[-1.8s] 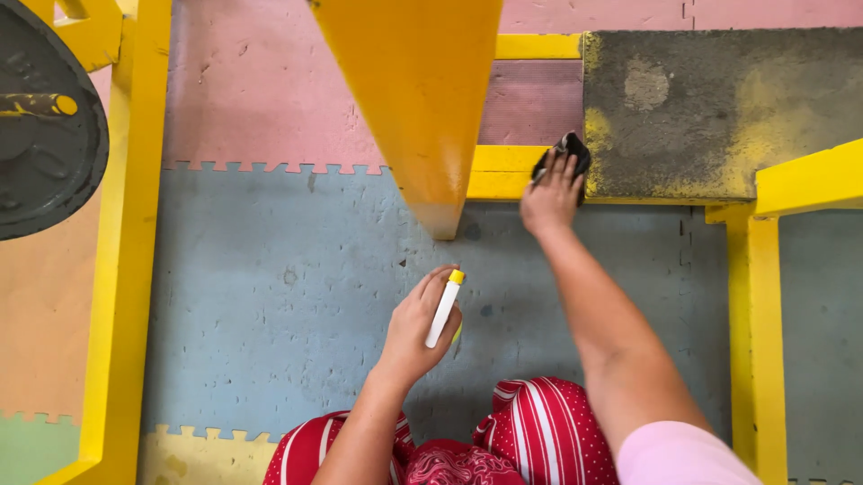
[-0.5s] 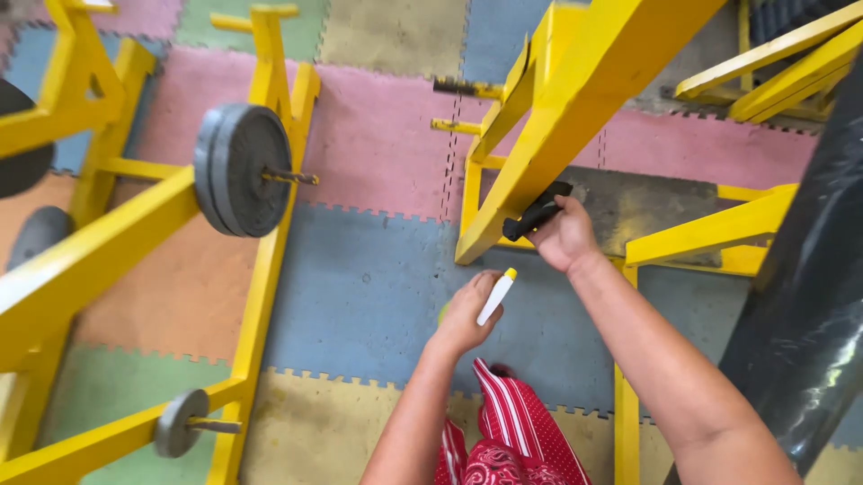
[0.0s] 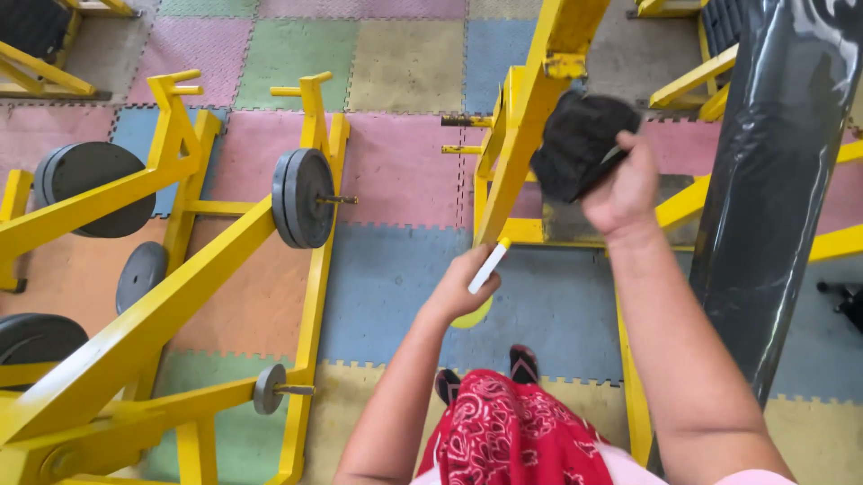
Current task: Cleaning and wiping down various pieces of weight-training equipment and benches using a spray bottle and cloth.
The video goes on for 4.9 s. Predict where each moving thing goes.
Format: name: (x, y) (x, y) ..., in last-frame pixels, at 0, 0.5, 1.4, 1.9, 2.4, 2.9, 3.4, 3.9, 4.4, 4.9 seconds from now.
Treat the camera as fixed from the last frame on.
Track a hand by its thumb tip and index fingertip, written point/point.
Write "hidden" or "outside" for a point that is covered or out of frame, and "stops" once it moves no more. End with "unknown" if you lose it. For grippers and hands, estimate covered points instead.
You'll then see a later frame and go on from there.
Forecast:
spray bottle with white trigger head and yellow nozzle: (483, 276) (431, 314) (407, 127) (426, 82) (397, 25) (409, 18) outside outside outside outside
black cleaning cloth: (583, 143) (448, 273) (527, 80) (543, 89) (511, 114) (509, 117) (509, 142) (505, 110) (496, 37) (502, 32)
left hand: (496, 277)/(499, 253) (440, 312)/(442, 300) (413, 132)/(420, 109) (431, 88)/(438, 78) (394, 30)/(415, 17) (409, 25)/(429, 13) outside outside outside outside
right hand: (614, 140)/(577, 114) (473, 254)/(441, 253) (502, 105)/(515, 73) (507, 84)/(526, 79) (516, 103)/(526, 110) (508, 111)/(518, 122) (493, 139)/(501, 143) (499, 111)/(514, 121) (505, 38)/(495, 43) (495, 22)/(498, 42)

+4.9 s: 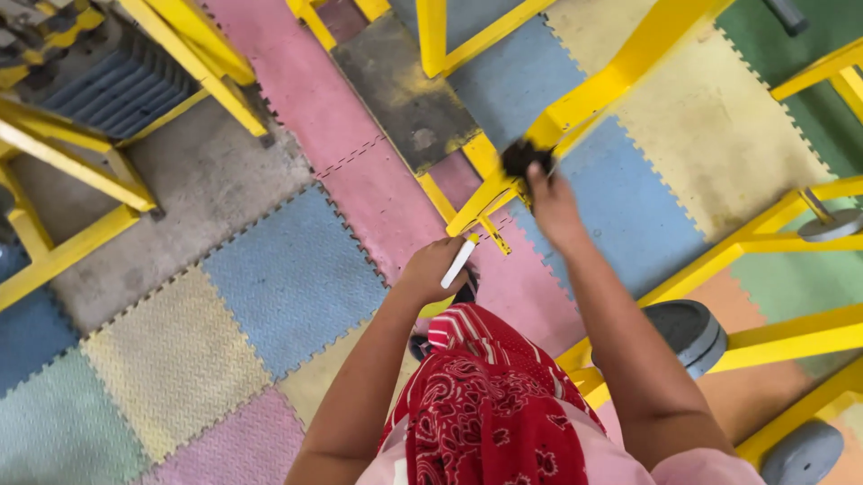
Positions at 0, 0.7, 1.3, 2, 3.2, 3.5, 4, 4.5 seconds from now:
spray bottle with white trigger head and yellow nozzle: (456, 268) (452, 211) (454, 214) (435, 218) (390, 229) (413, 230) (423, 229) (430, 248)
black cleaning cloth: (525, 160) (576, 168) (514, 200) (506, 209) (484, 234) (497, 210) (512, 242) (489, 240)
left hand: (465, 275)/(466, 239) (460, 217)/(461, 187) (458, 223)/(468, 195) (436, 227)/(452, 205) (392, 235)/(408, 221) (416, 234)/(429, 224) (426, 235)/(438, 227) (427, 254)/(443, 248)
right hand: (531, 169)/(523, 168) (560, 194)/(575, 161) (504, 209)/(526, 197) (505, 209)/(513, 204) (500, 234)/(499, 225) (492, 216)/(488, 211) (498, 246)/(511, 234) (489, 222)/(490, 230)

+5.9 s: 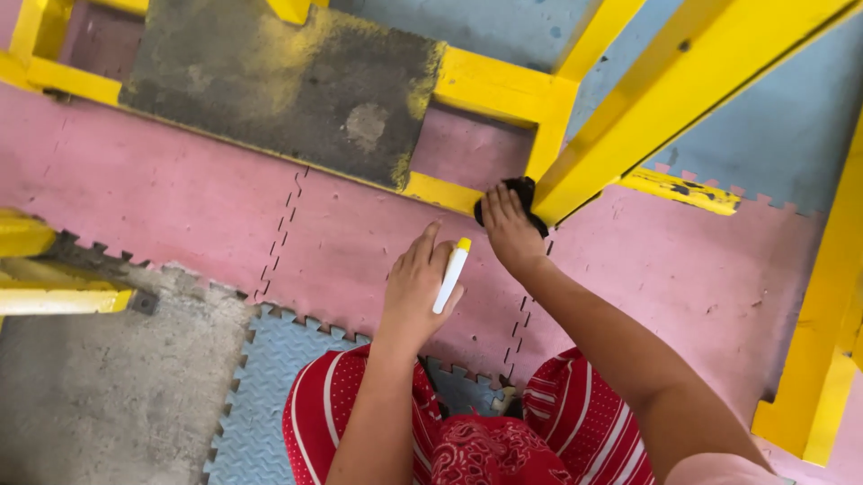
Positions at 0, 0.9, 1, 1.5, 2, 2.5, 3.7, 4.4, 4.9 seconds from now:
spray bottle with white trigger head and yellow nozzle: (450, 276) (442, 280) (454, 277) (486, 254) (507, 290) outside hidden outside outside
black cleaning cloth: (514, 202) (471, 222) (485, 253) (500, 230) (574, 195) outside hidden outside outside
left hand: (459, 289)/(453, 245) (444, 288)/(443, 247) (456, 286)/(456, 245) (489, 264)/(495, 223) (517, 297)/(527, 262) outside unknown
right hand: (498, 227)/(490, 199) (473, 244)/(467, 216) (488, 259)/(483, 240) (517, 227)/(508, 214) (590, 225)/(586, 200) outside unknown

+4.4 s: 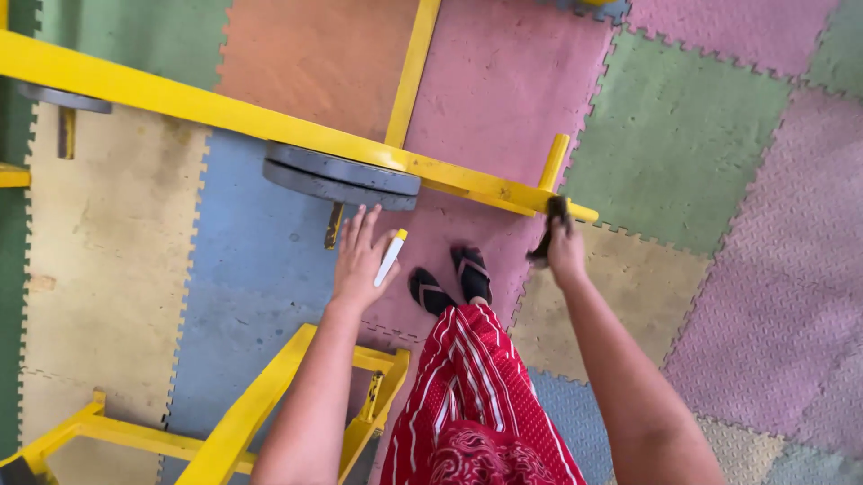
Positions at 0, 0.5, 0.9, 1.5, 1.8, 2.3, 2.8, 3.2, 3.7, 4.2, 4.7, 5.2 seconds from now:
spray bottle with white trigger head and yellow nozzle: (390, 259) (402, 218) (409, 220) (411, 217) (411, 218) (462, 213) (505, 221) (500, 230) (487, 246) (430, 296) (365, 292) (28, 234)
black cleaning cloth: (553, 228) (509, 185) (427, 158) (503, 171) (451, 150) (561, 155) (561, 182) (595, 202) (540, 216) (451, 271) (409, 252) (213, 146)
left hand: (397, 262)/(395, 231) (407, 216)/(400, 194) (414, 216)/(407, 195) (414, 212)/(408, 192) (418, 214)/(410, 193) (464, 207)/(462, 185) (513, 223)/(513, 196) (504, 232)/(509, 208) (493, 245)/(493, 219) (429, 295)/(424, 272) (370, 296)/(359, 276) (33, 222)/(0, 191)
right hand: (553, 220)/(549, 219) (490, 211)/(498, 181) (424, 180)/(414, 150) (478, 170)/(480, 177) (433, 156)/(431, 156) (535, 169)/(532, 167) (565, 192)/(565, 180) (593, 203)/(590, 203) (550, 222)/(546, 217) (467, 262)/(451, 263) (420, 237)/(403, 241) (213, 128)/(205, 132)

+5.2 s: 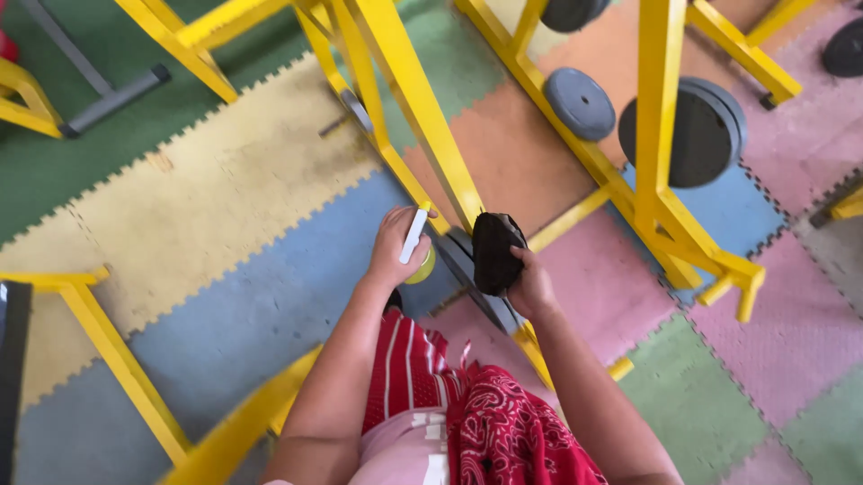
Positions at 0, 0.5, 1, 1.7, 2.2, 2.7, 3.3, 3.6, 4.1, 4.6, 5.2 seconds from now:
spray bottle with white trigger head and yellow nozzle: (415, 242) outside outside outside outside outside outside outside outside outside outside
black cleaning cloth: (496, 251) outside (424, 87) outside (392, 62) (397, 73) outside outside outside outside outside
left hand: (423, 239)/(430, 218) outside outside outside outside outside outside outside outside outside outside
right hand: (513, 248)/(493, 238) outside (408, 104)/(427, 79) (369, 32)/outside (394, 102)/(382, 75) (393, 113)/(388, 89) outside outside outside outside outside

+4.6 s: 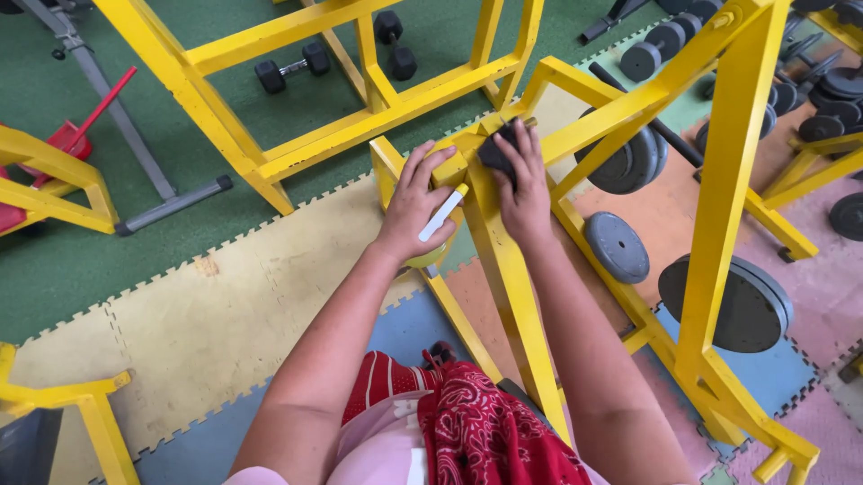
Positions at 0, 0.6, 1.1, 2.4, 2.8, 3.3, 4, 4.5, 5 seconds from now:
spray bottle with white trigger head and yellow nozzle: (438, 222) (395, 214) (353, 200) (466, 321) (530, 378) (535, 402) (518, 378) (438, 303) (441, 301)
black cleaning cloth: (502, 151) (431, 147) (454, 160) (494, 259) (530, 371) (541, 430) (521, 334) (511, 296) (496, 319)
left hand: (450, 221)/(454, 202) (411, 212)/(423, 191) (366, 197)/(377, 184) (473, 326)/(493, 316) (531, 383)/(552, 373) (539, 393)/(550, 397) (522, 379)/(540, 377) (444, 310)/(467, 302) (449, 306)/(466, 299)
right hand: (497, 177)/(494, 143) (434, 159)/(438, 127) (394, 133)/(413, 149) (515, 258)/(511, 255) (544, 371)/(534, 374) (550, 425)/(542, 429) (529, 326)/(520, 332) (517, 300)/(531, 299) (518, 341)/(520, 318)

